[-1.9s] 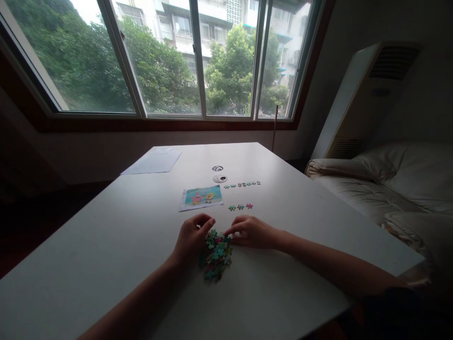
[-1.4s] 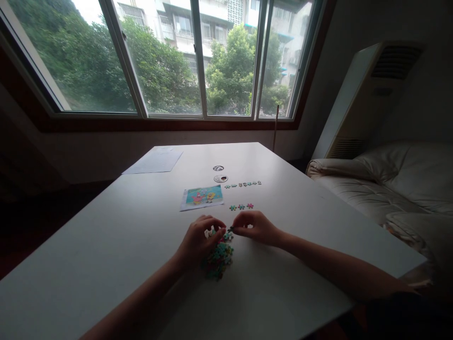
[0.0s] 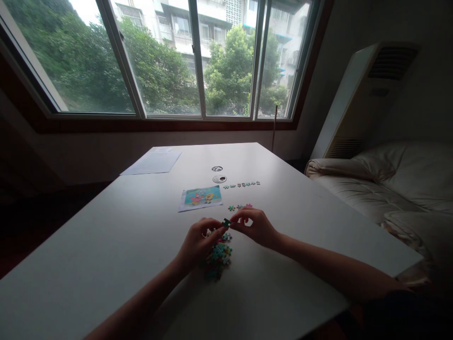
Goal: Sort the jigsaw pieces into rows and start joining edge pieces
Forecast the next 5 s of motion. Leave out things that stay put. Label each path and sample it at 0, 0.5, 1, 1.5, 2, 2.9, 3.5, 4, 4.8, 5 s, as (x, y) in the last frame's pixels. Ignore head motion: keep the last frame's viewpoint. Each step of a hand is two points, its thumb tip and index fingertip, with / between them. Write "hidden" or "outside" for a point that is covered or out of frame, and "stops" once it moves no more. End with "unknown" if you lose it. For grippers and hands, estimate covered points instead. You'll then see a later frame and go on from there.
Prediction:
teal green jigsaw piece: (226, 223) (229, 216) (245, 196) (244, 199) (266, 183) stops
left hand: (226, 229)/(226, 230) (225, 225)/(224, 226) (216, 220)/(216, 224) stops
right hand: (231, 227)/(230, 223) (231, 219)/(232, 219) (248, 201)/(247, 201) (247, 202)/(247, 203) (267, 186)/(270, 188) (267, 183)/(265, 183) (265, 182)/(264, 180) (265, 182)/(264, 181) (238, 221)/(235, 218) (232, 243)/(228, 235)

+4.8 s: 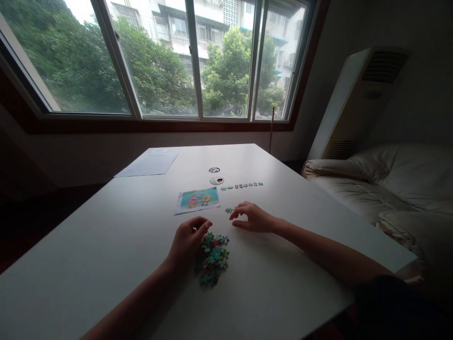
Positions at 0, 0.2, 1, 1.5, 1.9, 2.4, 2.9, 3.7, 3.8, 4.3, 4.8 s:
green jigsaw piece: hidden (223, 238) (222, 230) (221, 226) (225, 220) (241, 192) (243, 193) (255, 206) (254, 206) hidden hidden
left hand: (212, 223)/(211, 229) (212, 224)/(211, 229) (220, 233)/(221, 235) (219, 229)/(218, 234) (217, 228)/(217, 232) (215, 226)/(214, 232) (215, 226)/(213, 232) (216, 226)/(214, 232) (216, 226)/(214, 232) (207, 237)/(204, 241) (209, 243)/(209, 243)
right hand: (234, 224)/(231, 221) (227, 246)/(224, 238) (226, 232)/(222, 228) (228, 227)/(226, 224) (233, 219)/(231, 219) (249, 195)/(247, 195) (251, 194)/(248, 194) (260, 207)/(258, 206) (260, 207)/(258, 207) (245, 216)/(243, 217) (238, 228)/(236, 229)

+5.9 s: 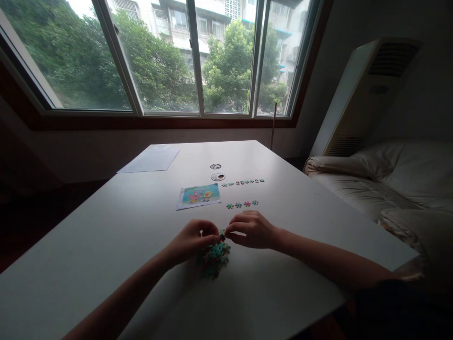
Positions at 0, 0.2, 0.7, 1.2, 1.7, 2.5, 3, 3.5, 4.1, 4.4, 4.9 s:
green and red jigsaw piece: (222, 237) (224, 235) (247, 188) (248, 187) (256, 194) (265, 202) stops
left hand: (221, 239)/(219, 241) (221, 233)/(220, 235) (208, 221)/(207, 225) (209, 220)/(207, 225) (208, 219)/(207, 224) (209, 219)/(208, 224) (209, 220)/(207, 224) (209, 220)/(207, 225) (208, 220)/(207, 226) (208, 221)/(206, 225) (217, 230)/(218, 231)
right hand: (230, 238)/(227, 236) (231, 236)/(229, 234) (255, 191)/(252, 192) (256, 190)/(254, 190) (262, 194)/(262, 194) (270, 202)/(270, 202) (268, 200)/(267, 200) (230, 237)/(222, 233) (234, 230)/(226, 229) (230, 236)/(229, 230) (229, 230)/(230, 227)

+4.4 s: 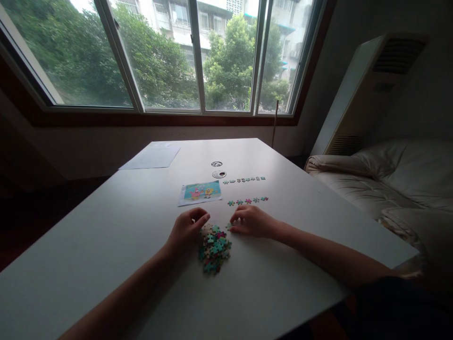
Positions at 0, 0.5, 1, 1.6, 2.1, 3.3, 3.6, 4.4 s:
pale green jigsaw piece: (229, 227) (228, 222) (229, 224) (227, 218) (241, 198) (270, 176) stops
left hand: (210, 216)/(208, 220) (219, 225)/(220, 226) (223, 228)/(224, 229) (224, 221)/(222, 226) (213, 215)/(213, 221) (210, 215)/(209, 220) stops
right hand: (232, 232)/(231, 225) (231, 226)/(232, 222) (231, 228)/(231, 224) (234, 221)/(231, 220) (245, 200)/(243, 200) (274, 177)/(273, 177) (272, 178)/(272, 177) (270, 175)/(270, 175)

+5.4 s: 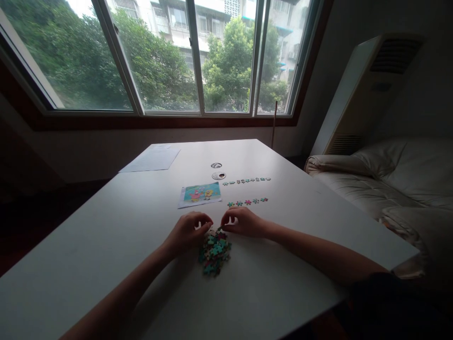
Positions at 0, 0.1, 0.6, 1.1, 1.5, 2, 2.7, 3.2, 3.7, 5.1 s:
green jigsaw edge piece: (219, 229) (220, 225) (218, 216) (220, 221) (221, 223) (220, 214) (237, 191) (238, 191) (237, 192) (225, 188)
left hand: (210, 224)/(212, 226) (212, 227)/(214, 228) (215, 220)/(215, 223) (218, 219)/(218, 222) (220, 227)/(220, 230) (218, 218)/(217, 219) (207, 215)/(207, 219) stops
right hand: (224, 230)/(222, 226) (225, 226)/(224, 224) (222, 223)/(222, 218) (223, 222)/(224, 222) (223, 222)/(223, 221) (227, 216)/(226, 215) (244, 193)/(243, 193) (244, 193)/(243, 193) (244, 195)/(242, 194) (228, 188)/(229, 187)

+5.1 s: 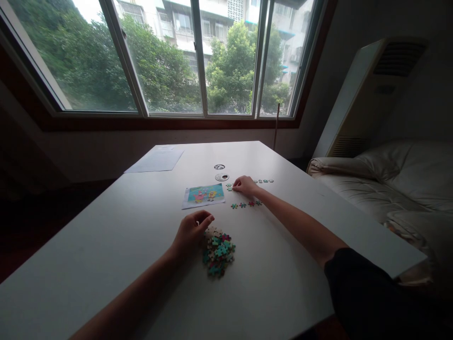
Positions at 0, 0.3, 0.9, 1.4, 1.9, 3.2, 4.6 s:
pink jigsaw piece: (226, 238) (226, 238) (226, 238) (226, 238) (228, 238) (231, 221) (279, 200)
left hand: (213, 217)/(213, 222) (213, 217)/(213, 222) (214, 217)/(213, 223) (213, 217)/(213, 222) (216, 221)/(215, 225) (227, 223)/(226, 228) (217, 221)/(216, 227)
right hand: (233, 189)/(234, 188) (233, 189)/(234, 188) (233, 188)/(232, 188) (234, 226)/(230, 226) (233, 240)/(232, 237) (239, 221)/(237, 221) (283, 200)/(284, 200)

